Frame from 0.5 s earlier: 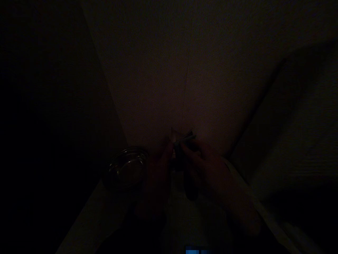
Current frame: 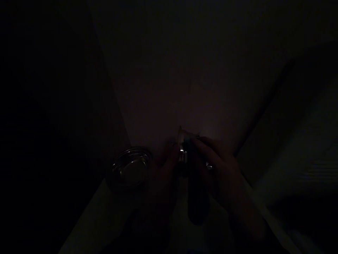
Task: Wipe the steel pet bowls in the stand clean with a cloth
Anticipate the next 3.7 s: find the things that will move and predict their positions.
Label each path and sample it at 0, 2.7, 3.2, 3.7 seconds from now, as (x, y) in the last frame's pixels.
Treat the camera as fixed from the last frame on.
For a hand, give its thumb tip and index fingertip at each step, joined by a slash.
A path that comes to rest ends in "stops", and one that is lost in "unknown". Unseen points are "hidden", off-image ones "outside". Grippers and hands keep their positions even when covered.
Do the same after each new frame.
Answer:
dark cleaning cloth: (198, 180) (192, 169) (189, 169) (188, 176)
right hand: (196, 156)/(193, 141) (185, 162)/(183, 152) (185, 165)/(178, 157) (191, 163)/(182, 151)

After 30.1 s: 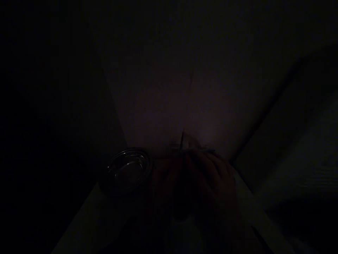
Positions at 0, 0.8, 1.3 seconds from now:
dark cleaning cloth: (190, 178) (195, 187) (188, 175)
right hand: (189, 174)/(185, 156) (190, 173)/(187, 152) (185, 180)/(181, 156)

